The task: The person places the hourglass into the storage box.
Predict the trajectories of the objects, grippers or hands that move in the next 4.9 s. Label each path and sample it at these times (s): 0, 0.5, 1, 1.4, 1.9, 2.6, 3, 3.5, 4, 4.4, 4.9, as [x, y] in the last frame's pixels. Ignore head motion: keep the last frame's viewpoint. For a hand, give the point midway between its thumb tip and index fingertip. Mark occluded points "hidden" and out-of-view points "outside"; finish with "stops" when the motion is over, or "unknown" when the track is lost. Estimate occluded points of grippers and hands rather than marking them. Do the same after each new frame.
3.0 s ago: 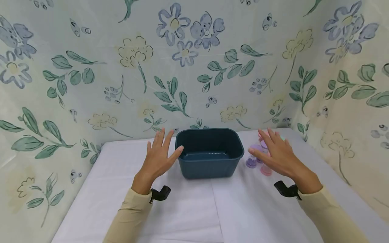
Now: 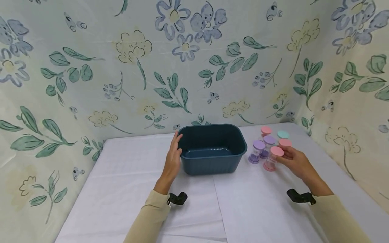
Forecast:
pink hourglass: [273, 159] [273, 159] [273, 159] [274, 158] [275, 155] [271, 147] [270, 144] [268, 140] [263, 136] [256, 133] [247, 130]
right hand: [280, 151] [281, 152] [281, 152] [282, 150] [281, 147] [277, 140] [275, 136] [273, 130] [269, 126] [261, 123] [252, 119]

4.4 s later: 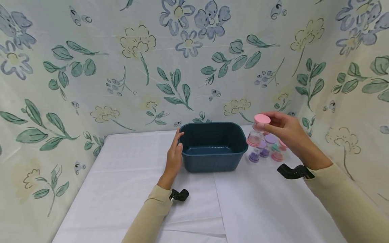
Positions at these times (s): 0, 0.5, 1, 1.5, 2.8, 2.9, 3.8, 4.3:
pink hourglass: [258, 130] [248, 127] [239, 126] [229, 127] [205, 135] [204, 136] [197, 142] [196, 145]
right hand: [263, 121] [253, 117] [242, 117] [232, 118] [207, 127] [205, 128] [197, 136] [197, 140]

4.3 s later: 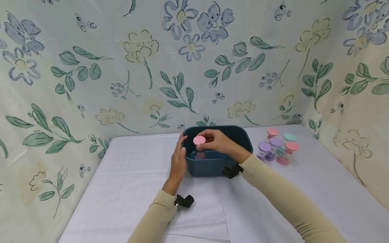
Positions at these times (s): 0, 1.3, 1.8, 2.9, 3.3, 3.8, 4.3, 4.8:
pink hourglass: [199, 148] [199, 155] stops
right hand: [200, 143] [200, 154] [201, 155] [200, 155] [199, 153] [201, 148] [206, 146] [214, 146]

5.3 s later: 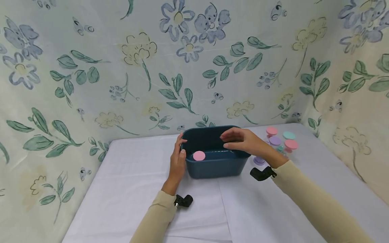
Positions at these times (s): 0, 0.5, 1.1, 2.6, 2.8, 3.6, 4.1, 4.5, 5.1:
right hand: [227, 142] [241, 138] [261, 133] [295, 134] [297, 135] [299, 138] [297, 142] [293, 146] [292, 146]

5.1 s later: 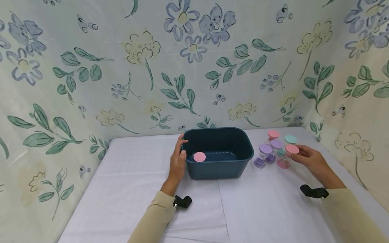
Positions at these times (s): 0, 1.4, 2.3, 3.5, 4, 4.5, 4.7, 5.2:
pink hourglass: [288, 157] [290, 152] [291, 145] [280, 137] [273, 135] [261, 136] [257, 136] [246, 138]
right hand: [294, 150] [297, 145] [296, 138] [286, 128] [278, 125] [265, 127] [261, 128] [248, 129]

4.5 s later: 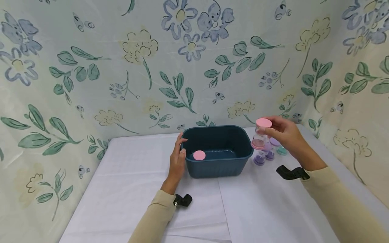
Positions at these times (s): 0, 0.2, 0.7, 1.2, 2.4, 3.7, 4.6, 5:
pink hourglass: [261, 134] [257, 134] [245, 136] [238, 137] [222, 144] [219, 148] [219, 151] [219, 152]
right hand: [264, 125] [260, 125] [247, 127] [241, 128] [225, 136] [220, 144] [219, 149] [219, 151]

